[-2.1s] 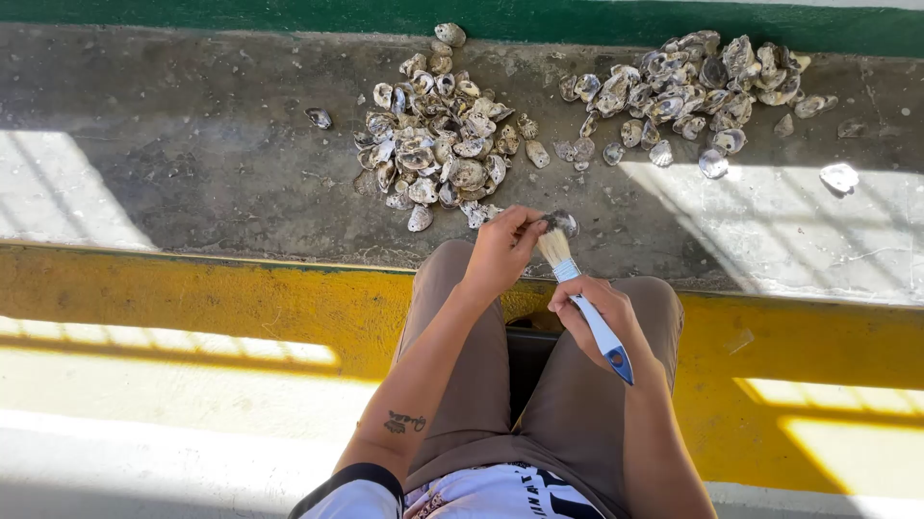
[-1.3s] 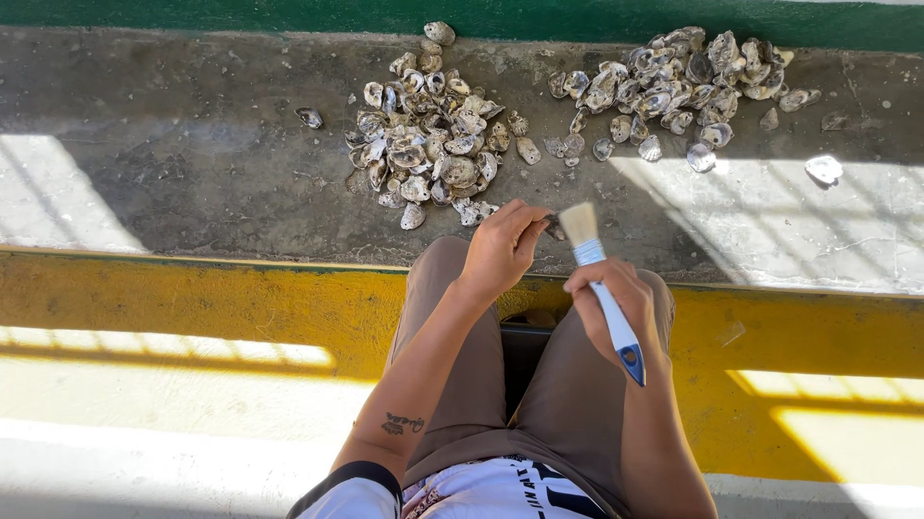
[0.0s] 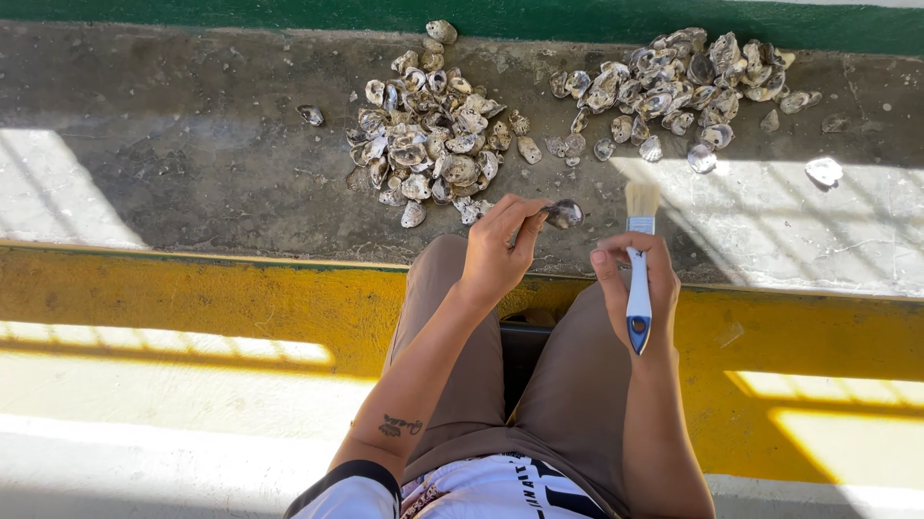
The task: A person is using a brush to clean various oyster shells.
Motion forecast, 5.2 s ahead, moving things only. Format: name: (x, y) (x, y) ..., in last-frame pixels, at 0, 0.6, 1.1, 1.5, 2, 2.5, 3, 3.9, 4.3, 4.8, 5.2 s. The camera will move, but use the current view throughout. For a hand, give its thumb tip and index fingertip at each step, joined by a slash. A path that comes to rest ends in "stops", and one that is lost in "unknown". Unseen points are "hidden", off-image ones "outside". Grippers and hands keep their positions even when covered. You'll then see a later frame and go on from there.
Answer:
white and blue paintbrush: (640, 268) (640, 267) (623, 286) (615, 291) (628, 275) (640, 273) (635, 275) (625, 292) (659, 270) (639, 280) (620, 289)
small dark gray oyster shell: (563, 215) (587, 233) (560, 198) (566, 203) (564, 206) (576, 214) (571, 212) (565, 203) (611, 234) (567, 218) (557, 210)
left hand: (541, 213)/(547, 205) (560, 223)/(575, 240) (541, 207)/(550, 208) (546, 209)/(554, 211) (551, 215)/(553, 208) (554, 220)/(557, 209) (547, 220)/(549, 210) (546, 216)/(553, 211) (590, 254)/(595, 241) (554, 221)/(552, 205) (546, 215)/(540, 203)
right hand: (599, 250)/(613, 247) (604, 246)/(618, 257) (587, 277)/(586, 282) (583, 283)/(583, 289) (592, 260)/(590, 267) (605, 248)/(608, 254) (604, 254)/(606, 257) (585, 279)/(590, 284) (615, 254)/(640, 251) (610, 256)/(627, 250) (581, 269)/(580, 266)

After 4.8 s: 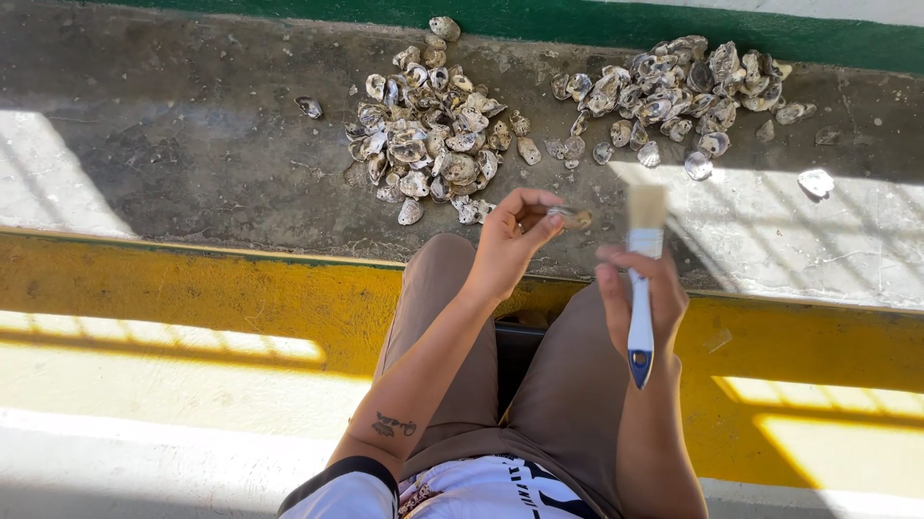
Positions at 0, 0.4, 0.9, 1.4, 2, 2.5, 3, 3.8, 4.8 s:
white and blue paintbrush: (642, 283) (623, 290) (642, 277) (643, 278) (627, 297) (608, 304) (601, 266) (583, 156) (632, 232)
small dark gray oyster shell: (570, 218) (561, 210) (563, 212) (560, 213) (554, 212) (541, 214) (514, 244) hidden hidden
round white and brown oyster shell: (573, 147) (573, 147) (573, 147) (573, 147) (573, 147) (573, 147) (573, 147) hidden (592, 217)
left hand: (557, 220)/(556, 204) (550, 214)/(544, 202) (548, 218)/(540, 210) (546, 219)/(538, 209) (542, 218)/(536, 207) (537, 218)/(534, 206) (506, 246)/(502, 237) (485, 228)/(486, 218) (582, 244)/(577, 193)
right hand: (614, 257)/(632, 252) (584, 270)/(584, 267) (618, 253)/(609, 253) (629, 254)/(613, 251) (614, 273)/(604, 270) (587, 282)/(585, 279) (576, 251)/(576, 251) (575, 168)/(576, 153) (621, 226)/(619, 212)

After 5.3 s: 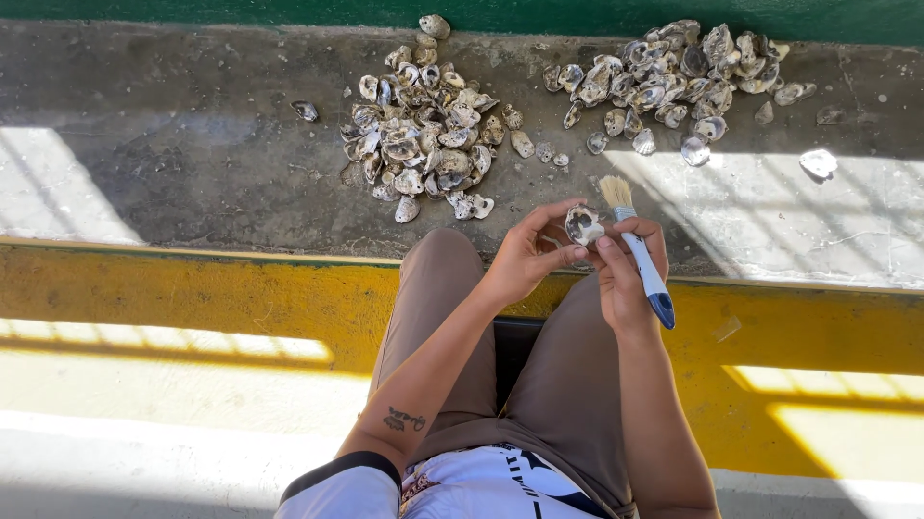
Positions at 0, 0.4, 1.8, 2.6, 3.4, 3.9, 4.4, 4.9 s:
white and blue paintbrush: (638, 251) (633, 286) (598, 295) (623, 287) (582, 318) (612, 301) (590, 295) (610, 296)
round white and brown oyster shell: (583, 226) (551, 211) (564, 233) (558, 218) (559, 216) (558, 217) (556, 201) (546, 220)
left hand: (581, 255)/(580, 202) (548, 239)/(554, 190) (559, 258)/(567, 207) (559, 246)/(564, 195) (549, 206)/(554, 221) (540, 205)/(549, 215) (534, 199)/(543, 211) (555, 234)/(562, 212)
right hand: (608, 240)/(621, 225) (649, 273)/(610, 277) (577, 280)/(571, 285) (605, 265)/(596, 264) (551, 316)/(553, 306) (573, 292)/(575, 285) (556, 292)/(557, 285) (582, 282)/(575, 280)

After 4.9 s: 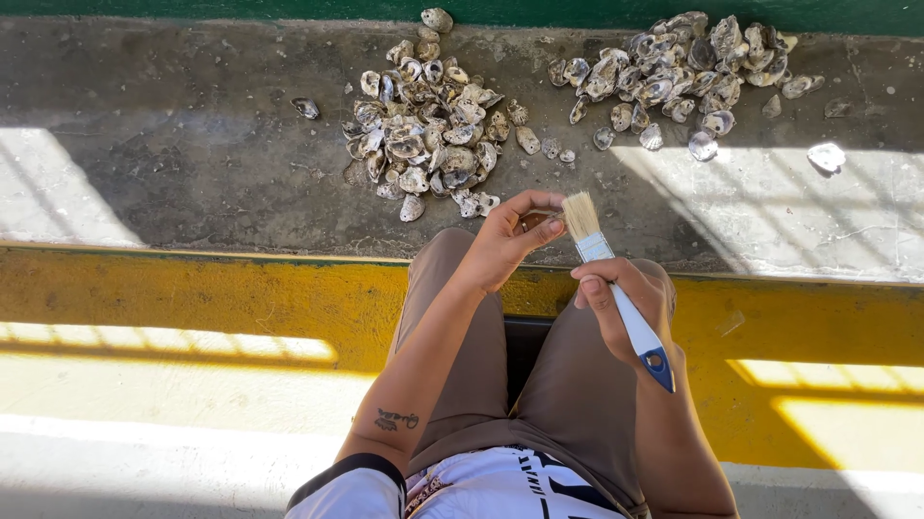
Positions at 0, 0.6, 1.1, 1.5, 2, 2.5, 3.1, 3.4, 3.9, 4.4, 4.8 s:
white and blue paintbrush: (614, 290) (663, 265) (671, 261) (634, 267) (613, 272) (609, 273) (640, 236) (635, 235) (621, 264) (630, 257) (617, 253)
round white and brown oyster shell: (547, 213) (564, 203) (566, 212) (565, 201) (557, 197) (555, 194) (571, 213) (567, 226) (536, 207) (532, 204) (531, 198)
left hand: (557, 228)/(563, 205) (549, 222)/(554, 208) (550, 228)/(555, 213) (547, 224)/(551, 208) (540, 220)/(541, 204) (542, 218)/(541, 204) (561, 240)/(560, 220) (552, 217)/(559, 212) (517, 198)/(524, 192) stops
right hand: (585, 276)/(578, 274) (646, 241)/(631, 242) (656, 244)/(634, 246) (615, 260)/(595, 263) (600, 262)/(578, 268) (596, 262)/(577, 267) (591, 229)/(616, 212) (583, 237)/(599, 214) (584, 253)/(576, 250) (597, 242)/(585, 244) (590, 240)/(575, 244)

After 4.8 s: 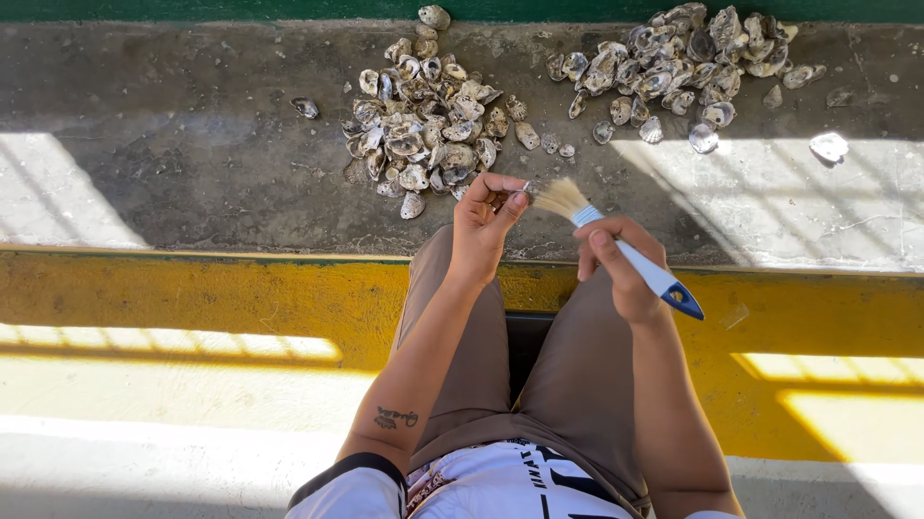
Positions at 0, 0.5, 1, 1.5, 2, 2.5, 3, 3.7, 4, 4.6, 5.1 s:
white and blue paintbrush: (618, 247) (606, 251) (597, 243) (671, 165) (640, 132) (638, 152) (685, 251) (670, 247) (630, 274) (656, 245) (666, 247)
round white and brown oyster shell: (531, 192) (525, 189) (522, 196) (475, 132) stops
elongated pale oyster shell: (640, 111) (640, 111) (640, 111) (640, 111) (610, 125) (582, 137) (595, 170) (599, 192) (599, 200) (564, 188) (559, 185)
left hand: (523, 196)/(518, 188) (505, 190)/(506, 183) (506, 196)/(505, 187) (461, 179)/(437, 156) (480, 211)/(459, 180) (542, 189)/(543, 170) (572, 185)/(580, 177) (567, 197)/(575, 184) (564, 201)/(573, 187) (538, 192)/(544, 183) (536, 182)/(544, 177)
right hand: (590, 234)/(576, 238) (601, 244)/(578, 246) (580, 232)/(564, 236) (648, 166)/(661, 152) (623, 146)/(632, 134) (604, 143)/(618, 128) (669, 234)/(669, 227) (642, 236)/(625, 233) (607, 264)/(594, 259) (618, 231)/(607, 225) (639, 221)/(633, 216)

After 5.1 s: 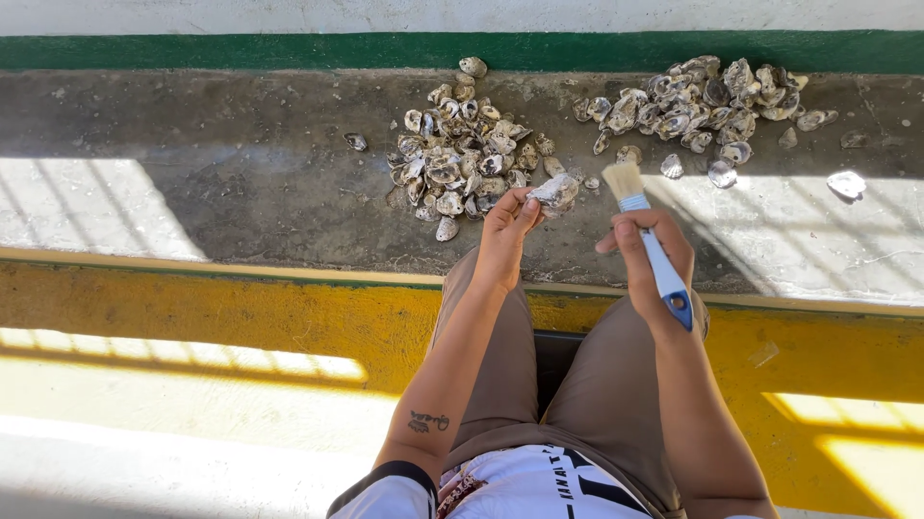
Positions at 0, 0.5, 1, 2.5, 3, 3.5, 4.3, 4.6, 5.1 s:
white and blue paintbrush: (648, 245) (634, 258) (621, 275) (582, 281) (584, 280) (597, 270) (599, 280) (646, 259) (645, 256)
left hand: (537, 198)/(544, 196) (540, 203)/(549, 208) (538, 206)/(545, 207) (542, 210)/(550, 202) (545, 212)/(551, 205) (543, 212)/(550, 205) (549, 212)/(552, 206) (550, 219)/(553, 211) (544, 213)/(550, 203)
right hand: (623, 221)/(619, 221) (606, 236)/(605, 231) (601, 256)/(597, 250) (556, 267)/(557, 265) (558, 265)/(561, 266) (560, 263)/(565, 261) (580, 262)/(578, 260) (619, 237)/(611, 241) (624, 232)/(616, 238)

